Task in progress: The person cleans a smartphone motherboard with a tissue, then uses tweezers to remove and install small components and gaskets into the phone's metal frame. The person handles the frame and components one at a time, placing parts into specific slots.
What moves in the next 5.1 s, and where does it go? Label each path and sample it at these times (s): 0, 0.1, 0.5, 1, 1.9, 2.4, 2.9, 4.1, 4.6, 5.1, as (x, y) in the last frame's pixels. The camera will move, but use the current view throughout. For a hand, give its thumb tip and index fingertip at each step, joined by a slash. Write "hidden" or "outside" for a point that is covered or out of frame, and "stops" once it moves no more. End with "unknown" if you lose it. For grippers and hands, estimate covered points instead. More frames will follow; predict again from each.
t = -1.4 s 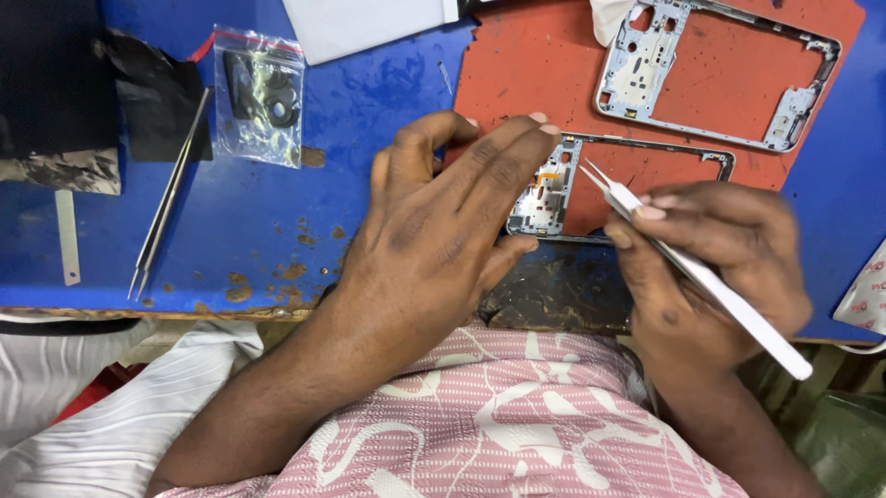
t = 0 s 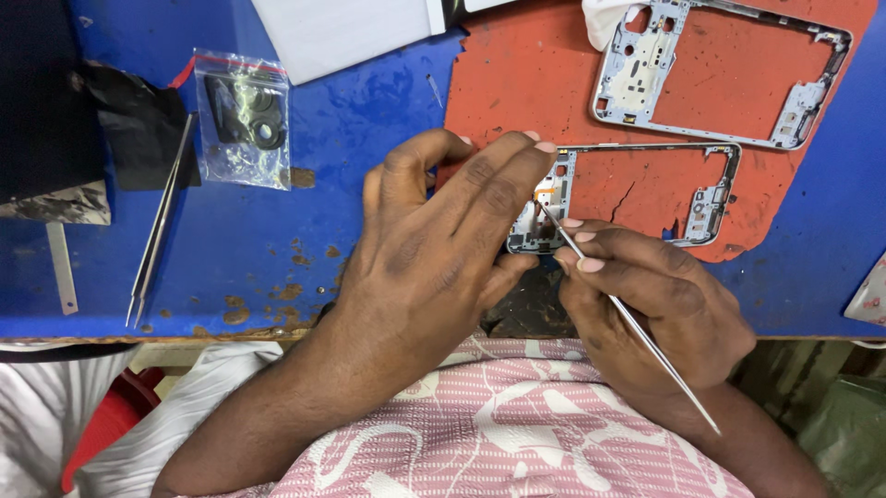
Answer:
silver tweezers: (626, 315) (627, 314) (708, 356) (560, 265) (603, 201) (792, 222) (854, 294) (727, 290) (665, 311) (640, 310)
metal phone frame: (623, 198) (623, 198) (618, 202) (592, 202) (579, 206) (607, 211) (618, 219) (626, 191) stops
left hand: (532, 271)/(544, 157) (532, 271)/(544, 157) (527, 273)/(540, 155) (515, 256)/(533, 159) (515, 269)/(523, 158) (521, 278)/(542, 162) (541, 297)/(543, 194) (517, 204)/(519, 156) (523, 203)/(527, 154) (524, 206)/(526, 168)
right hand: (562, 259)/(597, 256) (563, 256)/(599, 254) (602, 264)/(626, 252) (524, 202)/(559, 205) (562, 194)/(575, 191) (721, 203)/(692, 208) (785, 278)/(747, 238) (635, 250)/(663, 231) (572, 251)/(630, 238) (560, 251)/(615, 250)

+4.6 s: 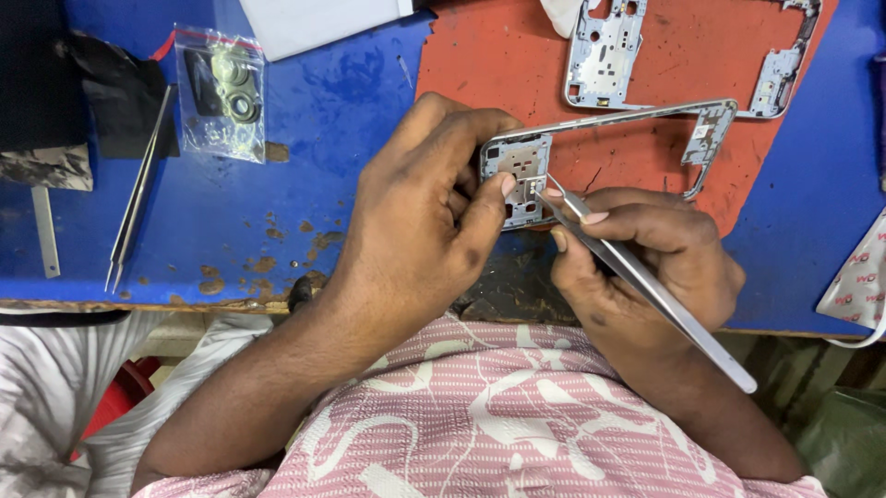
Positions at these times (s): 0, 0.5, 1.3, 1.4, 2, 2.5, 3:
silver tweezers: (648, 286) (623, 285) (837, 262) (792, 244) (689, 161) (695, 169) (862, 18)
metal phone frame: (605, 163) (605, 166) (585, 204) (592, 200) (585, 201) (584, 202) (577, 204)
small orange flex cable component: hidden hidden hidden (514, 186) (515, 194) (517, 202) (708, 72)
left hand: (507, 179)/(509, 131) (508, 184)/(510, 146) (498, 246)/(498, 224) (493, 256)/(494, 225) (507, 255)/(513, 164) (510, 259)/(512, 163) (551, 207)/(565, 94)
right hand: (557, 229)/(612, 214) (545, 230)/(596, 225) (761, 250)/(795, 217) (727, 239)/(755, 202) (604, 178)/(655, 144) (613, 179)/(669, 154) (870, 36)/(831, 61)

